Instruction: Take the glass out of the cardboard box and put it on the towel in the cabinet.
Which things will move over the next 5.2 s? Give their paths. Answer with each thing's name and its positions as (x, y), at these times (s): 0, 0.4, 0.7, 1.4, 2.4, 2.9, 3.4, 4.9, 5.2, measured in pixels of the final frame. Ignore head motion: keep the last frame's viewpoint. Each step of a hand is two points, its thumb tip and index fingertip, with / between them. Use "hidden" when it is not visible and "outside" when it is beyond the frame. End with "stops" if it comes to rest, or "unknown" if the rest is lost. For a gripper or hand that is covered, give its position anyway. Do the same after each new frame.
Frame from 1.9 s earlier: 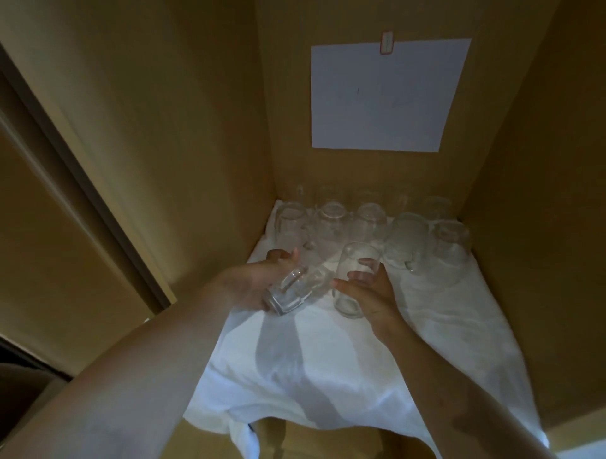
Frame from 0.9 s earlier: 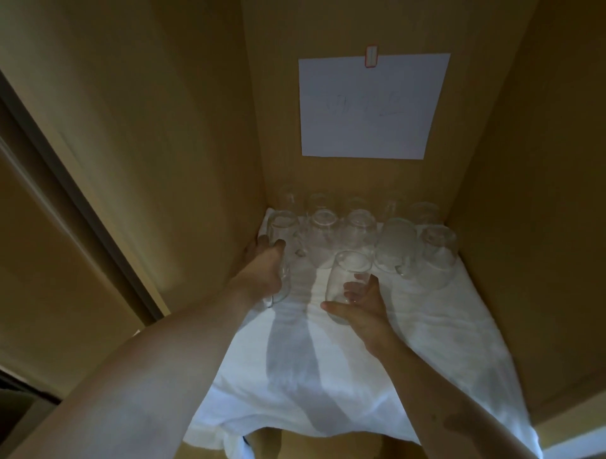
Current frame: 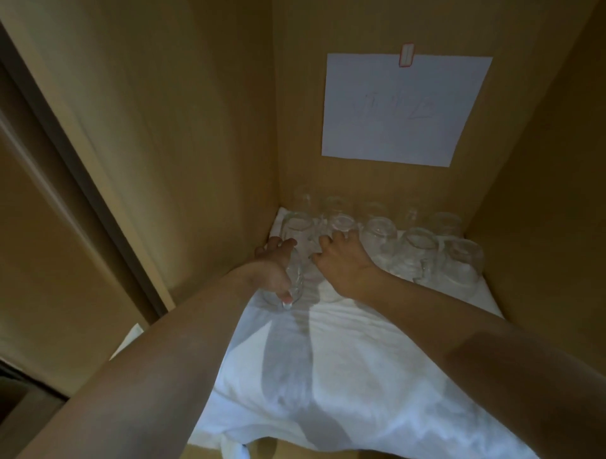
tall clear drinking glass: (331, 268) (328, 271) (323, 267) hidden (325, 292) (325, 292) hidden hidden hidden
left hand: (287, 303)/(292, 239) (300, 295)/(293, 236) (307, 293)/(289, 232) (310, 275)/(291, 237) (218, 416)/(201, 349) outside outside (123, 306)/(128, 284) (151, 304)/(153, 286)
right hand: (342, 269)/(325, 254) (340, 262)/(318, 245) (339, 278)/(313, 243) (330, 288)/(333, 236) (265, 430)/(288, 354) outside/(97, 446) (39, 445)/(57, 374) (136, 336)/(166, 315) (159, 336)/(186, 324)

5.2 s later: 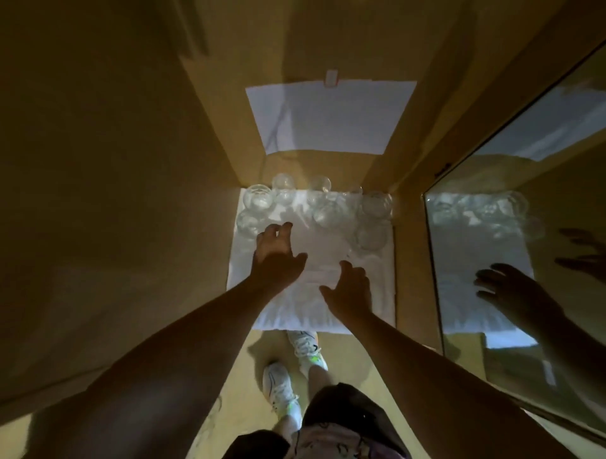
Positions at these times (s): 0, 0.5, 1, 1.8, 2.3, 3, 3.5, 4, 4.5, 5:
dimpled glass mug with handle: (326, 214) (326, 214) (326, 214) (313, 229) (299, 243) outside hidden hidden hidden hidden
dimpled glass mug with handle: (370, 235) (370, 235) (370, 235) (359, 246) (351, 258) (375, 385) outside hidden outside outside
left hand: (304, 252)/(286, 221) (323, 241)/(304, 219) (333, 236)/(311, 207) (325, 246)/(300, 221) (313, 264)/(283, 229) outside/(154, 395) unknown
right hand: (322, 285)/(343, 262) (329, 264)/(348, 255) (339, 253)/(347, 251) (346, 263)/(347, 272) (338, 274)/(346, 286) (350, 411)/(378, 412) outside unknown

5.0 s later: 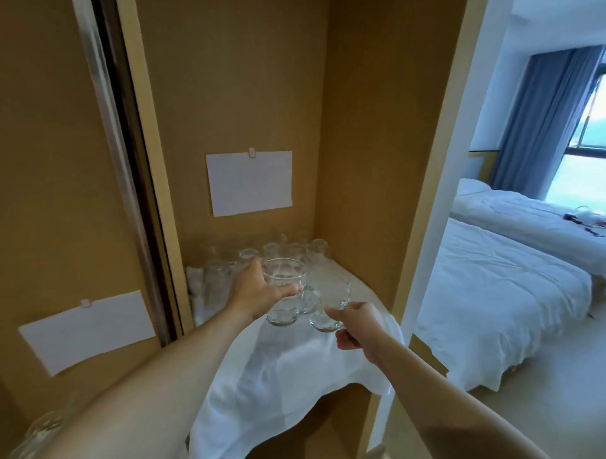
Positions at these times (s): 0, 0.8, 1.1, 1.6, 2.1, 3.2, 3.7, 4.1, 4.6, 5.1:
dimpled glass mug with handle: (283, 291) (288, 284) (296, 292) (295, 292) (290, 299) (295, 298) (295, 298) (294, 297) (282, 286) (279, 283)
dimpled glass mug with handle: (329, 303) (316, 280) (319, 280) (315, 278) (315, 276) (314, 281) (315, 284) (322, 279) (303, 281) (303, 278)
left hand: (303, 284)/(271, 262) (304, 280)/(273, 270) (310, 289)/(279, 279) (307, 305)/(285, 284) (304, 304)/(284, 287) (303, 299)/(291, 282) (301, 298)/(297, 274) (297, 299)/(296, 274) (291, 289)/(281, 270) (289, 285)/(281, 270)
right hand: (326, 307)/(336, 316) (316, 288)/(326, 294) (321, 287)/(330, 293) (318, 285)/(327, 293) (320, 281)/(335, 282) (325, 296)/(329, 286) (312, 265)/(325, 270) (313, 275)/(323, 262) (307, 290)/(302, 259) (304, 292)/(297, 261)

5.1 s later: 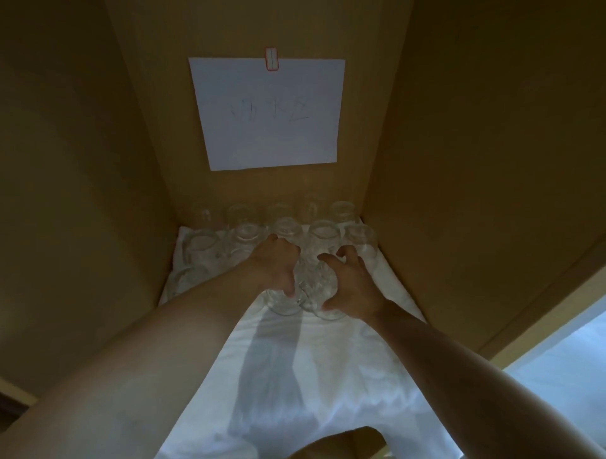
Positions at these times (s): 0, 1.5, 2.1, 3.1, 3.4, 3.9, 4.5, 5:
left hand: (295, 296)/(291, 265) (222, 441)/(194, 382) outside outside outside outside outside (39, 393)/(12, 375)
right hand: (319, 309)/(318, 255) (245, 437)/(246, 360) outside outside outside outside/(10, 371) (28, 383)/(57, 355) (54, 379)/(60, 357)

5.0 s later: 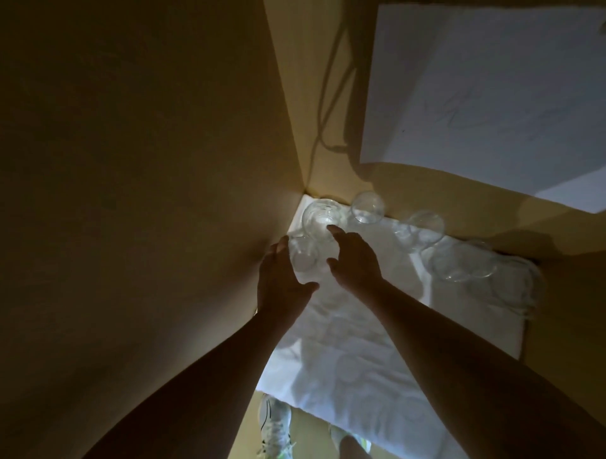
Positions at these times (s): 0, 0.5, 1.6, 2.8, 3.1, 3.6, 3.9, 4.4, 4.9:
tall clear drinking glass: (303, 254) (293, 285) (286, 313) hidden hidden hidden hidden hidden hidden
dimpled glass mug with handle: (324, 220) (322, 240) (349, 271) outside hidden hidden hidden hidden hidden
left hand: (322, 284)/(287, 237) (313, 300)/(280, 271) (306, 329)/(273, 300) unknown
right hand: (327, 259)/(331, 226) (327, 264)/(327, 260) (329, 298)/(326, 303) outside unknown

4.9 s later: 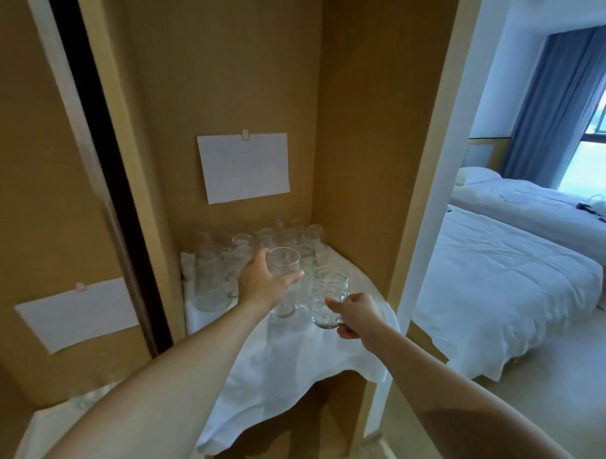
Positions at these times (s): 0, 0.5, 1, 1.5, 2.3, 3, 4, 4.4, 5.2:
tall clear drinking glass: (283, 281) (302, 288) (310, 286) (304, 283) (307, 281) (312, 276) (207, 294) (206, 298) (218, 295)
dimpled glass mug with handle: (329, 297) (344, 289) (349, 285) (343, 273) (334, 263) stops
left hand: (305, 269)/(276, 252) (318, 281)/(288, 270) (326, 279)/(296, 270) (320, 274)/(290, 262) (320, 273)/(298, 259) (328, 286)/(312, 257) (229, 311)/(226, 283) (222, 299)/(224, 294) (237, 301)/(243, 279)
right hand: (326, 299)/(336, 309) (342, 290)/(349, 300) (352, 278)/(363, 288) (359, 266)/(356, 279) (347, 265)/(341, 267) (356, 264)/(337, 279) (273, 282)/(285, 297) (273, 306)/(273, 295) (277, 306)/(274, 289)

